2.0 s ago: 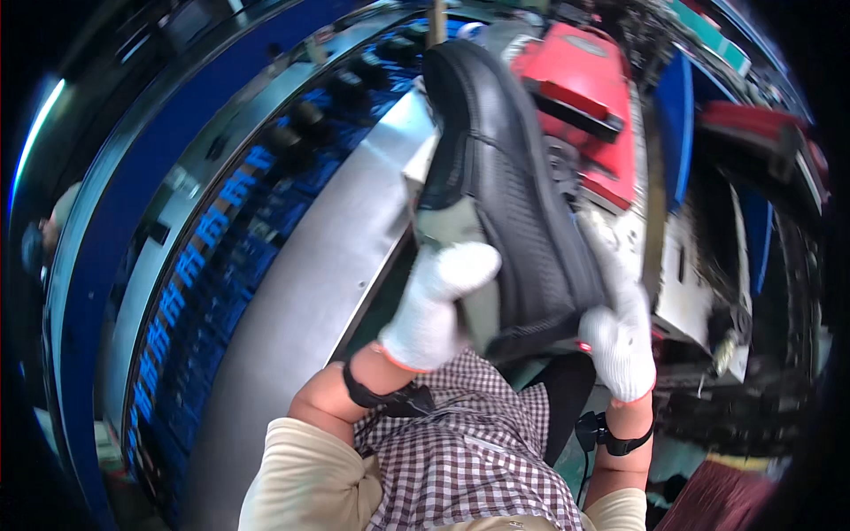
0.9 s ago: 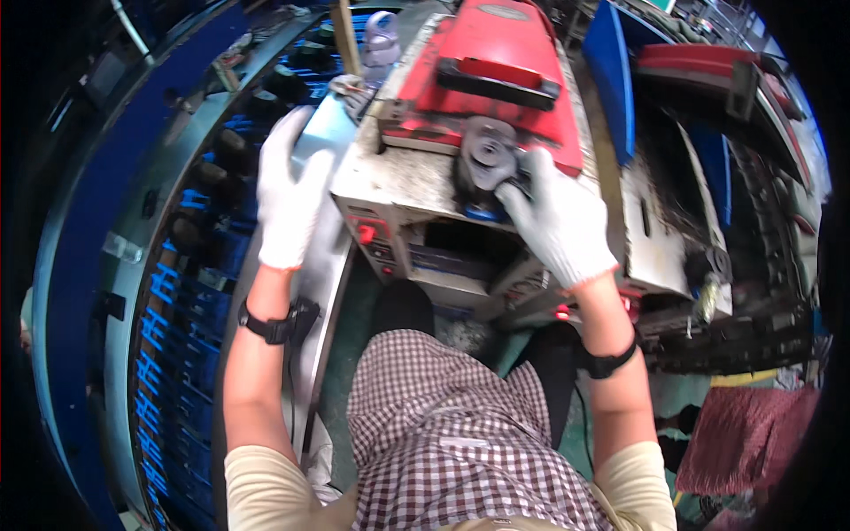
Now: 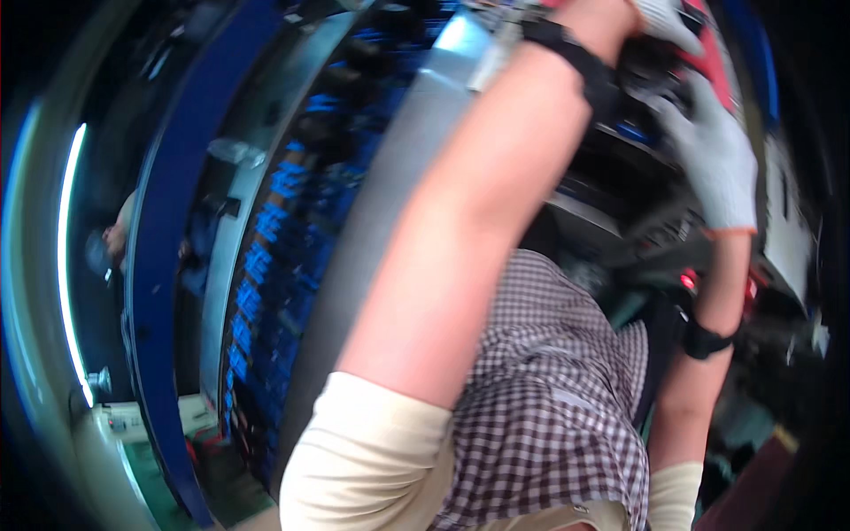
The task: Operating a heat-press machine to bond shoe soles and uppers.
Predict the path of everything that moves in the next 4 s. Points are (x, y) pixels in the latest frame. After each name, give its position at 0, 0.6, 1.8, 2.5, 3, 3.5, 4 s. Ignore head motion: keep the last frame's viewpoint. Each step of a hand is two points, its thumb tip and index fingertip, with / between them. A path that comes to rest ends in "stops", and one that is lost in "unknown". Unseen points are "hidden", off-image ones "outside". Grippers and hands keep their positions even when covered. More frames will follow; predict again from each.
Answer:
red press lid with black handle: (711, 53) outside outside stops
tape-wrapped locking lever: (653, 73) (639, 76) (640, 69) (627, 70) (681, 103) stops
black shoe on green last: hidden hidden hidden (260, 249) (447, 139) hidden (805, 152)
left hand: (677, 36)/(649, 11) (679, 52)/(647, 16) (391, 88)/(357, 75) (235, 239)/(248, 232) (375, 249)/(439, 135) unknown
right hand: (660, 98)/(680, 81) (649, 101)/(674, 95) (664, 103)/(677, 96) (651, 106)/(669, 100) (613, 280)/(639, 115) unknown

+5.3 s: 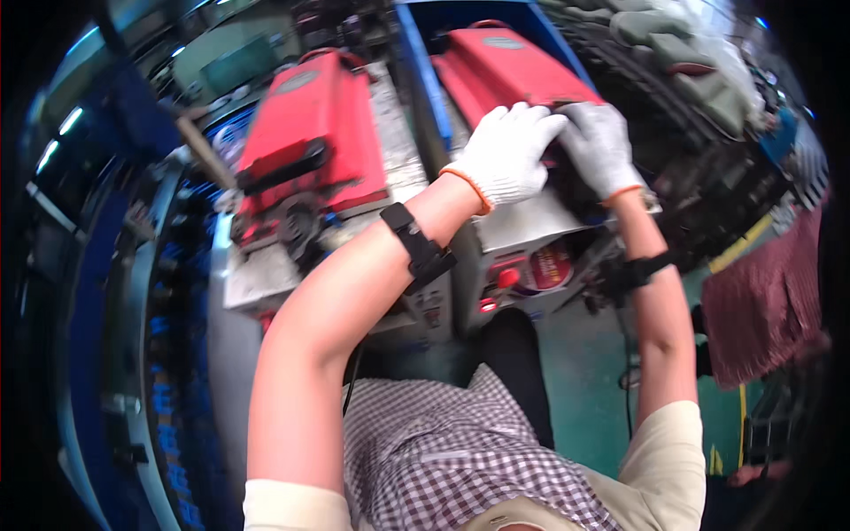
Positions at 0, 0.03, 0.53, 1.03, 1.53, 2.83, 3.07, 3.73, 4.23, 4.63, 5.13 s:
red press lid with black handle: (308, 133) (308, 133) (301, 136) (335, 173) (342, 193) (347, 179) (302, 141) (295, 137) (306, 136) (304, 132) (284, 141)
red press lid with black handle: (511, 77) (506, 74) (502, 96) (526, 147) (532, 146) (530, 138) (501, 107) (497, 81) stops
left hand: (522, 154)/(542, 118) (518, 158)/(539, 124) (319, 181)/(299, 167) (320, 174)/(297, 159) (323, 173)/(293, 177) (329, 172)/(306, 151) (322, 173)/(296, 169) (321, 176)/(298, 174) (316, 165)/(293, 178) (303, 166)/(281, 177) (304, 172)/(299, 170)
right hand: (561, 119)/(564, 110) (558, 118)/(563, 113) (563, 111)/(557, 101) (560, 103)/(562, 105) (559, 97)/(568, 104) (565, 96)/(572, 108) (557, 103)/(559, 99) (550, 107)/(556, 114) (548, 112)/(549, 113) (541, 110)/(541, 110) (454, 145)/(449, 129)

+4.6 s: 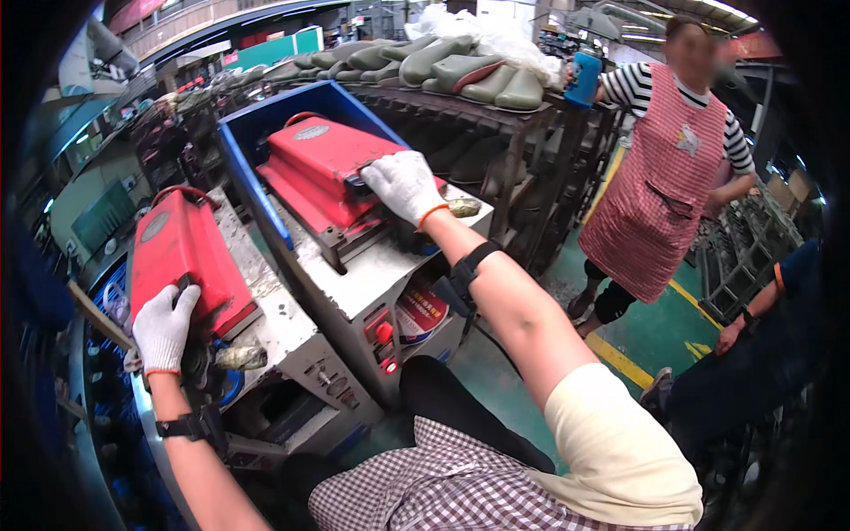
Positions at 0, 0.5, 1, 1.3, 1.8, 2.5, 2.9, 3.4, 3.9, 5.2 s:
red press lid with black handle: (186, 259) (172, 270) (177, 272) (172, 278) (136, 200) (98, 250) (98, 250) (98, 250) (98, 250) (131, 212)
tape-wrapped locking lever: (223, 358) (223, 358) (206, 368) (195, 383) (204, 384) stops
black shoe on green last: hidden hidden hidden hidden (187, 281) (130, 459) (155, 520) outside hidden hidden
left hand: (193, 289)/(178, 304) (195, 294)/(191, 294) (194, 297)/(189, 300) (173, 270)/(166, 270) (114, 217)/(89, 173) (127, 484)/(122, 454) (133, 507)/(141, 509) unknown
right hand: (369, 177)/(371, 177) (304, 234)/(297, 222) (207, 425)/(198, 379) (211, 413)/(193, 399) (172, 317)/(176, 260) (146, 399)/(127, 357) (273, 309)/(257, 285) (275, 305)/(260, 285) (265, 325)/(246, 312) (165, 299)/(179, 266)

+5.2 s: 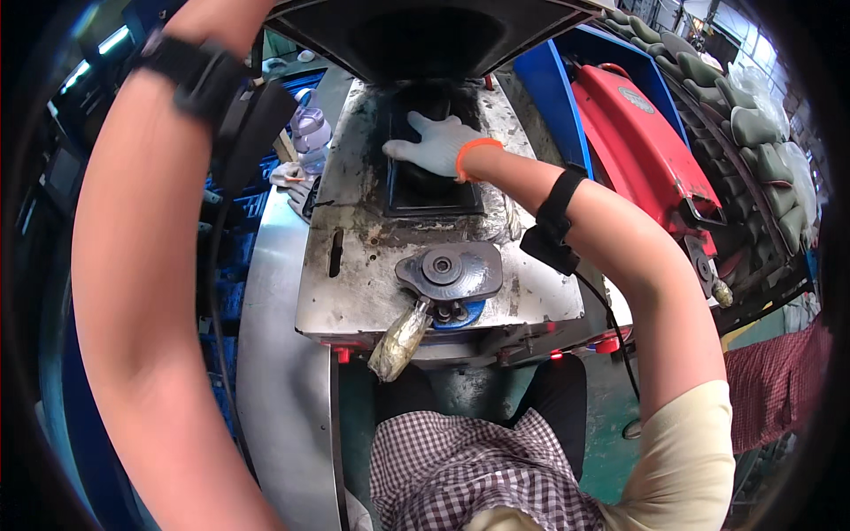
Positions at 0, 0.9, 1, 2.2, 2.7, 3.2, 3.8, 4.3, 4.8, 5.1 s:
red press lid with black handle: (425, 29) (436, 129) (434, 130) (411, 144) (411, 144) (411, 144) (411, 144) (411, 144) (411, 144) (422, 111)
red press lid with black handle: (644, 146) (644, 146) (644, 146) (694, 160) (755, 125) (692, 139) stops
tape-wrapped locking lever: (428, 299) (433, 293) (435, 295) (452, 276) (452, 276) (452, 276) (452, 276) (452, 276) (465, 286) (477, 291)
tape-wrapped locking lever: (711, 276) (711, 276) (711, 276) (694, 288) (697, 295) stops
black shoe on green last: hidden hidden hidden hidden (666, 177) (638, 296) (193, 414) (169, 389) (171, 409) (171, 409)
left hand: outside (473, 194)/(445, 185) (473, 196)/(446, 186) (673, 214)/(697, 181) (718, 80)/(727, 59) (603, 337)/(588, 294) (188, 390)/(195, 381) (172, 368)/(169, 383) (306, 295)/(272, 244) (498, 194)/(457, 172)
right hand: (388, 149)/(416, 120) (424, 312)/(377, 322) (432, 314)/(385, 329) (704, 263)/(706, 238) (639, 169)/(645, 147) (702, 290)/(653, 248) (594, 274)/(588, 239) (577, 246)/(571, 218) (537, 252)/(523, 232) (534, 253)/(520, 234)

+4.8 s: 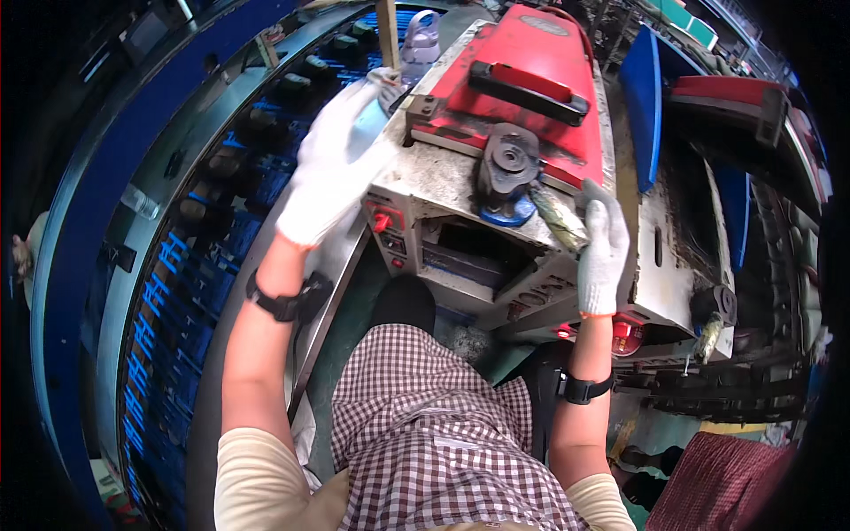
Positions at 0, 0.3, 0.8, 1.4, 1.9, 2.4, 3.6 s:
red press lid with black handle: (529, 80) (537, 58) (532, 59) (532, 63) (530, 62) (532, 61) hidden
left hand: (384, 147)/(376, 93) (580, 137)/(551, 111) (592, 140)/(556, 115) (580, 144)/(555, 117) (564, 129)/(553, 114) (563, 126)/(553, 114) unknown
right hand: (594, 205)/(587, 187) (592, 205)/(584, 187) (535, 193)/(546, 158) stops

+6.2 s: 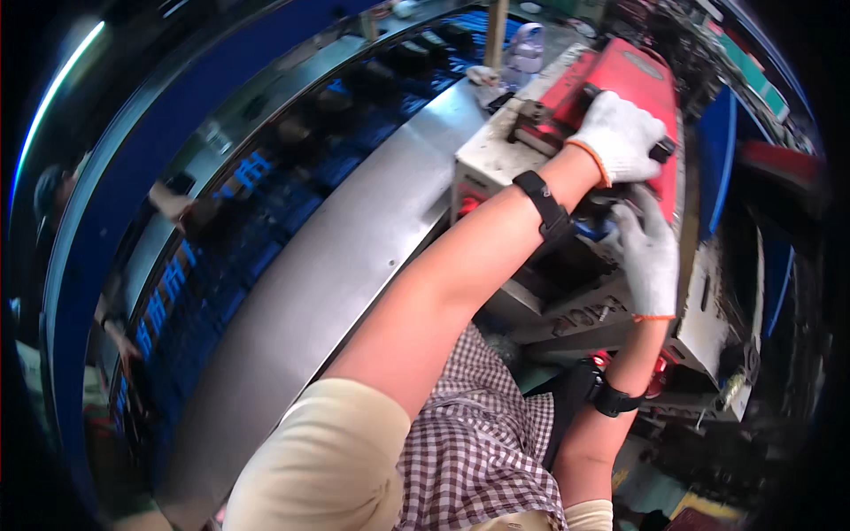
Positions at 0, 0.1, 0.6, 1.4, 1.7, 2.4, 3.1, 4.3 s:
red press lid with black handle: (624, 93) (628, 98) (624, 122) stops
red press lid with black handle: (777, 173) (777, 173) hidden hidden hidden (820, 230) (812, 272) (767, 255)
tape-wrapped locking lever: (607, 199) (615, 180) (625, 185) (621, 191) (641, 231) stops
tape-wrapped locking lever: (734, 378) (734, 378) (734, 378) (734, 378) (734, 378) (734, 378) (730, 382) (749, 395)
black shoe on green last: (210, 216) (210, 216) (221, 213) (275, 207) (584, 213) (761, 264) (771, 287) hidden
left hand: (645, 163)/(641, 143) (613, 177)/(621, 131) (202, 207)/(207, 244) (239, 212)/(260, 196) (452, 224)/(519, 150) unknown
right hand: (617, 208)/(628, 185) (624, 205)/(633, 184) (639, 213)/(642, 193) (636, 221)/(647, 194) (601, 346)/(604, 228) (754, 252)/(765, 236) (739, 343)/(749, 320) (765, 305)/(766, 308)

